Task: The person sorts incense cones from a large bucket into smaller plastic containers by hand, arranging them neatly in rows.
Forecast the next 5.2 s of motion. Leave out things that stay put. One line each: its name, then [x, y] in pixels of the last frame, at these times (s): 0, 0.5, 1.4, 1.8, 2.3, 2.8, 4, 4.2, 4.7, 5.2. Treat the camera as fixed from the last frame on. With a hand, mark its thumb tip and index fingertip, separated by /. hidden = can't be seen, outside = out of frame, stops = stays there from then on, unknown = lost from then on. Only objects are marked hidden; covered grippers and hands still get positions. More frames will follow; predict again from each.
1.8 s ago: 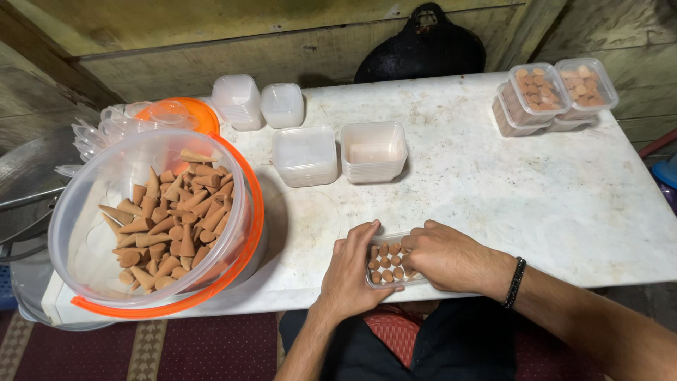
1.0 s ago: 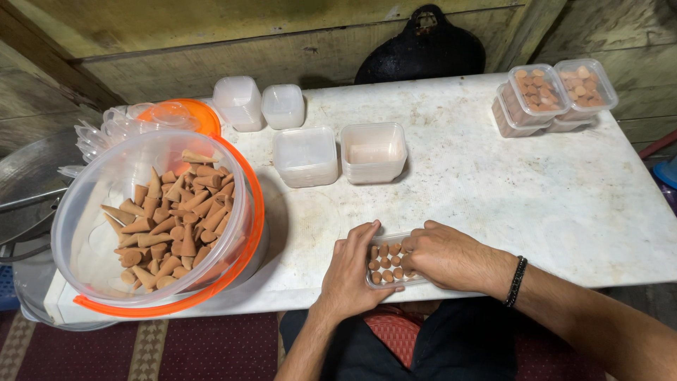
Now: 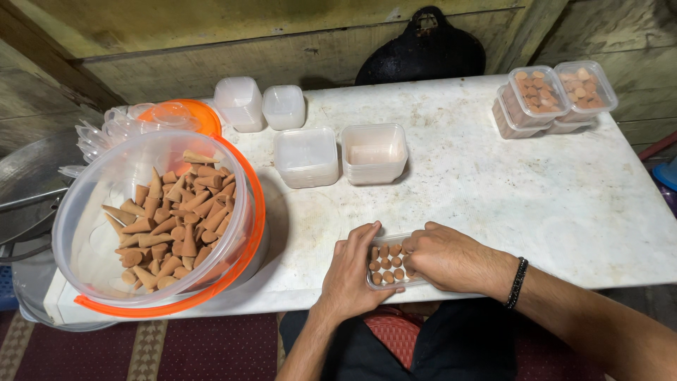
left hand: [405, 294]/[379, 224] [405, 292]/[379, 224] [405, 293]/[378, 224] [405, 294]/[377, 225] [328, 301]/[310, 257] [56, 228]/[67, 207] [119, 225]/[136, 203] [121, 230]/[138, 210] [125, 222]/[134, 200] [138, 217]/[129, 178]
right hand: [413, 270]/[422, 277] [438, 269]/[423, 271] [428, 272]/[415, 271] [435, 263]/[426, 265] [389, 236]/[364, 244] [204, 197]/[182, 205] [192, 178]/[165, 176] [192, 179]/[165, 178] [188, 188]/[164, 185] [156, 214]/[134, 202]

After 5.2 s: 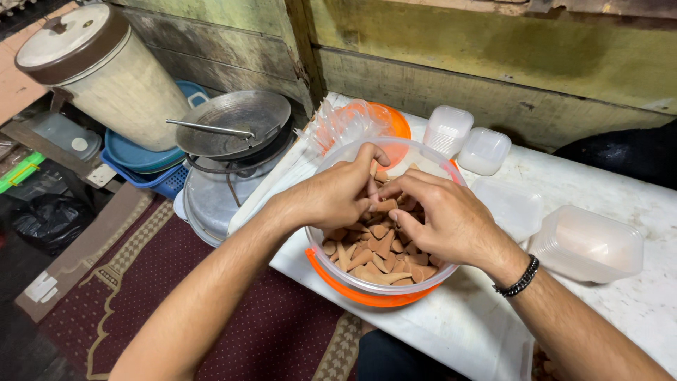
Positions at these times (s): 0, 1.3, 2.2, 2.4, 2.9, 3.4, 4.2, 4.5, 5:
brown incense cone: [383, 205] [423, 161] outside outside hidden hidden [617, 378] stops
left hand: [373, 207]/[382, 172] [403, 266]/[400, 253] [595, 350]/[611, 345] [546, 323]/[559, 312] [549, 329]/[560, 318] [555, 336]/[565, 328] [545, 328]/[557, 317] [605, 380]/[603, 365] outside
right hand: [397, 215]/[383, 196] [435, 175]/[447, 147] outside outside outside outside outside/[641, 380] outside outside

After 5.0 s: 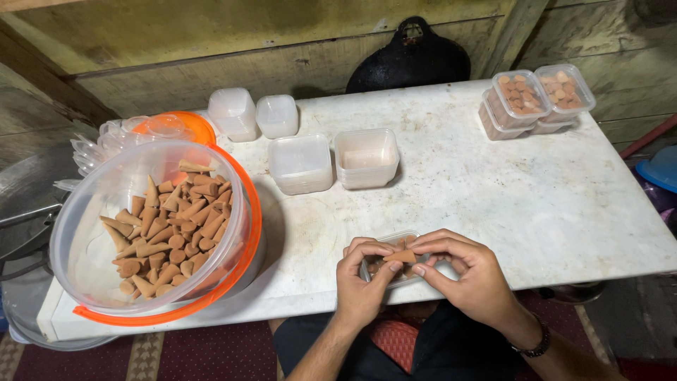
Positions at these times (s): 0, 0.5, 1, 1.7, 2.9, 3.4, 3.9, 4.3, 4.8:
brown incense cone: [401, 256] [410, 259] [418, 256] hidden [413, 252] [414, 253] hidden hidden hidden
left hand: [399, 261]/[390, 256] [411, 265]/[399, 264] [413, 298]/[389, 238] [410, 291]/[389, 240] [403, 290]/[384, 233] [404, 298]/[380, 230] [291, 292]/[278, 251] [126, 213]/[137, 193] [152, 191]/[160, 186]
right hand: [414, 269]/[410, 254] [420, 265]/[413, 252] [419, 262]/[423, 259] [420, 256]/[425, 267] [414, 262]/[424, 256] [414, 258]/[422, 254] [305, 228]/[300, 219] [201, 152]/[172, 143] [197, 154]/[163, 160]

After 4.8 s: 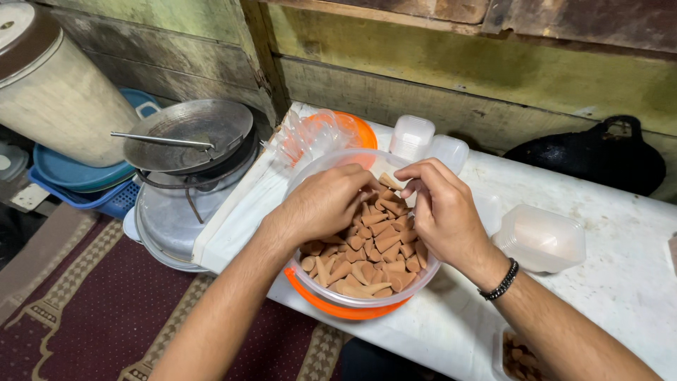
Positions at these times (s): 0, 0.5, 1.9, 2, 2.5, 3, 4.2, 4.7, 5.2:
brown incense cone: hidden hidden hidden hidden hidden [462, 237] outside outside outside
left hand: [367, 196]/[371, 193] [368, 233]/[376, 234] [361, 233]/[364, 235] [361, 232]/[365, 234] [361, 233]/[366, 236] [379, 223]/[379, 218] outside/[536, 325] stops
right hand: [429, 184]/[399, 177] [416, 199]/[390, 199] [391, 226]/[390, 218] [391, 228]/[391, 219] [383, 229]/[385, 226] [476, 248]/[446, 215] outside outside outside

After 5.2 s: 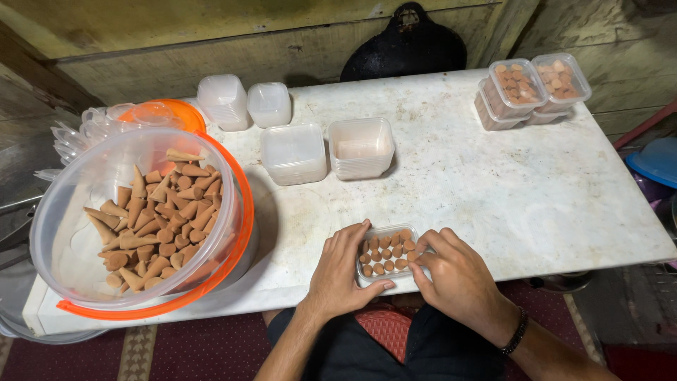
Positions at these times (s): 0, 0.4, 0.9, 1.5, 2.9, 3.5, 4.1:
brown incense cone: hidden hidden hidden hidden hidden [375, 238] [398, 236]
left hand: [394, 285]/[369, 223] [393, 286]/[368, 223] [395, 289]/[368, 223] [354, 283]/[331, 229] [173, 202]/[168, 206] [358, 250]/[364, 240] [393, 270]/[381, 229]
right hand: [411, 266]/[418, 265] [428, 260]/[422, 253] [430, 260]/[425, 251] [382, 242]/[374, 235] [234, 199]/[221, 186] [394, 236]/[383, 233] [412, 237]/[404, 231]

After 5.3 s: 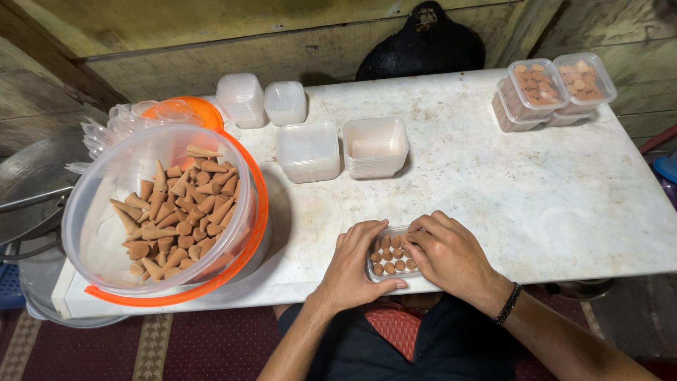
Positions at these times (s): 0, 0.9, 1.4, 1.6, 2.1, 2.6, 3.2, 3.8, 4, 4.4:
brown incense cone: hidden hidden hidden hidden hidden [191, 200] [419, 234] [407, 254] hidden hidden
left hand: [403, 285]/[389, 224] [305, 271]/[295, 232] [138, 218]/[141, 197] [139, 212]/[145, 195] [122, 209]/[138, 194] [147, 216]/[156, 201] [381, 287]/[378, 233] [398, 292]/[381, 221] stops
right hand: [411, 248]/[413, 244] [331, 211]/[324, 206] [201, 199]/[189, 196] [204, 199]/[205, 193] [210, 202]/[205, 194] [198, 202]/[170, 192] [430, 235]/[423, 215] [416, 259]/[413, 256] [411, 262]/[410, 259] [407, 261]/[408, 260]

